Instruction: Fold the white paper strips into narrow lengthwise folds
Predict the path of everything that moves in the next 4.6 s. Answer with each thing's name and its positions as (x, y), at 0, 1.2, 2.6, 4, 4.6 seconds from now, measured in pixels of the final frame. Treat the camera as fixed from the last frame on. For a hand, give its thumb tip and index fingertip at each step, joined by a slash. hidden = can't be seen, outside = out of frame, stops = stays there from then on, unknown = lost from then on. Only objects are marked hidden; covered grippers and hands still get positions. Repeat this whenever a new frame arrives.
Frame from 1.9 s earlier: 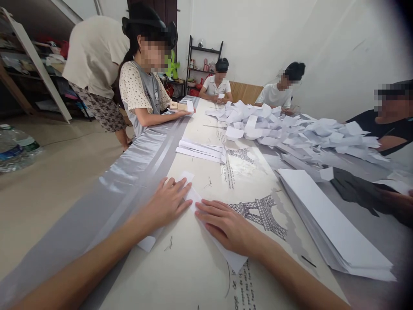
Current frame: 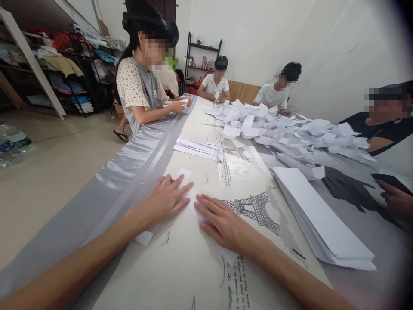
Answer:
white paper strip: (208, 223) (210, 221) (209, 223) (222, 215) (222, 220)
left hand: (189, 198)/(193, 183) (187, 199)/(186, 181) (188, 200)/(189, 185) (194, 194)/(190, 198) (195, 207)/(198, 198)
right hand: (203, 223)/(193, 206) (251, 285)/(237, 261) (198, 216)/(194, 206) (218, 195)/(209, 188) (215, 200)/(203, 191)

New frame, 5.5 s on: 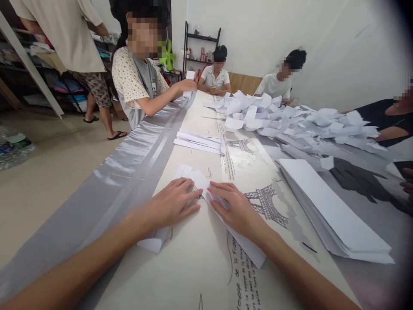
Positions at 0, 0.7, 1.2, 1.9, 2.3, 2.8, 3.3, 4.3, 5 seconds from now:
white paper strip: (226, 215) (227, 214) (231, 219) (231, 220) (231, 221) (233, 223) (231, 229) (231, 227) (230, 224)
left hand: (199, 205)/(205, 195) (199, 205)/(205, 196) (196, 206)/(204, 198) (196, 206)/(205, 198) (196, 206)/(205, 197) (196, 206)/(205, 198) (197, 207)/(205, 201) (199, 212)/(203, 204) (200, 217)/(201, 207)
right hand: (214, 201)/(205, 192) (223, 197)/(211, 186) (224, 197)/(213, 187) (221, 200)/(213, 203) (221, 200)/(214, 191) (223, 198)/(215, 198) (209, 210)/(201, 199) (216, 204)/(205, 198) (213, 221)/(202, 195)

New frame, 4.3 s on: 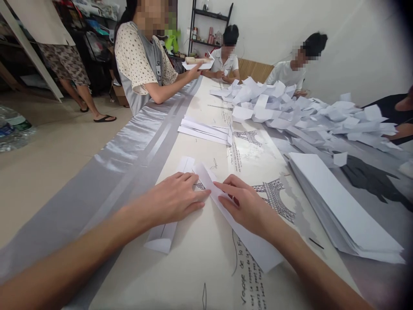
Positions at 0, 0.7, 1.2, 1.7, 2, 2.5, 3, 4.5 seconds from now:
left hand: (204, 203)/(208, 195) (204, 207)/(205, 197) (203, 203)/(210, 194) (206, 187)/(201, 186) (208, 196)/(207, 182) (206, 194)/(203, 186) (207, 195)/(202, 188) (203, 190)/(202, 183)
right hand: (222, 195)/(210, 188) (218, 212)/(207, 185) (221, 211)/(209, 185) (220, 215)/(208, 186) (220, 214)/(207, 187) (221, 215)/(207, 188) (220, 215)/(206, 187) (223, 214)/(213, 206)

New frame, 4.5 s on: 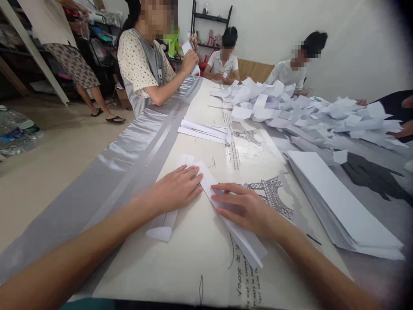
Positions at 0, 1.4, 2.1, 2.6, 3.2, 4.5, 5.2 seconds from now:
white paper strip: (228, 211) (224, 205) (224, 206) (225, 204) (223, 205) (220, 207) (223, 205)
left hand: (201, 188)/(200, 181) (216, 197)/(200, 181) (216, 197)/(200, 182) (218, 196)/(201, 182) (216, 197)/(201, 181) (219, 203)/(199, 177) (219, 207)/(199, 180)
right hand: (220, 210)/(211, 203) (225, 215)/(236, 221) (237, 231)/(243, 234) (265, 260)/(235, 237) (292, 280)/(245, 248) (246, 222)/(219, 203) (282, 256)/(241, 231)

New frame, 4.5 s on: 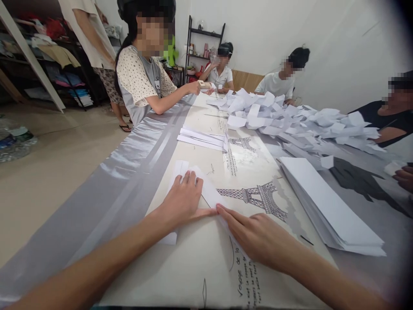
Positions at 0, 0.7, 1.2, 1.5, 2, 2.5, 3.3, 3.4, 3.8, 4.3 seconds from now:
left hand: (219, 208)/(199, 184) (220, 212)/(200, 187) (220, 211)/(201, 187) (219, 209)/(200, 183) (204, 201)/(201, 180) (203, 196)/(198, 176) (195, 194)/(202, 194) (195, 196)/(200, 196) (202, 196)/(203, 198) (205, 202)/(216, 195)
right hand: (245, 226)/(220, 209) (279, 258)/(240, 235) (222, 197)/(206, 193) (222, 202)/(206, 199) (222, 201)/(206, 199) (223, 201)/(206, 198) (225, 209)/(220, 211) (227, 210)/(220, 211) (235, 213)/(226, 178) (228, 210)/(224, 205)

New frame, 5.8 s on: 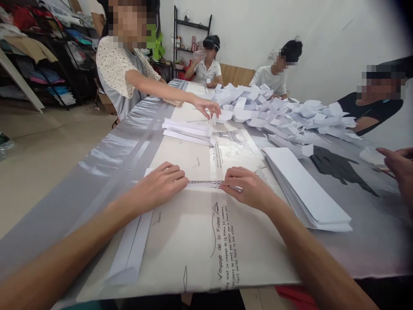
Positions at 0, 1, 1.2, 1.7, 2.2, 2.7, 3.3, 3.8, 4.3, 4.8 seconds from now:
white paper strip: (203, 186) (202, 191) (205, 179) (207, 201) (221, 218) (219, 218) (213, 219) stops
left hand: (182, 182)/(182, 190) (190, 195)/(185, 202) (186, 181)/(175, 192) (203, 196)/(204, 206) (194, 195)/(196, 187) (192, 200)/(194, 186) (190, 199)/(194, 188) (186, 199)/(193, 187) (185, 201)/(194, 189) (186, 200)/(193, 191)
right hand: (224, 185)/(226, 194) (220, 199)/(218, 203) (228, 171)/(222, 167) (214, 178)/(215, 162) (207, 189)/(199, 175) (207, 188)/(198, 172) (199, 196)/(188, 177) (197, 198)/(187, 178) stops

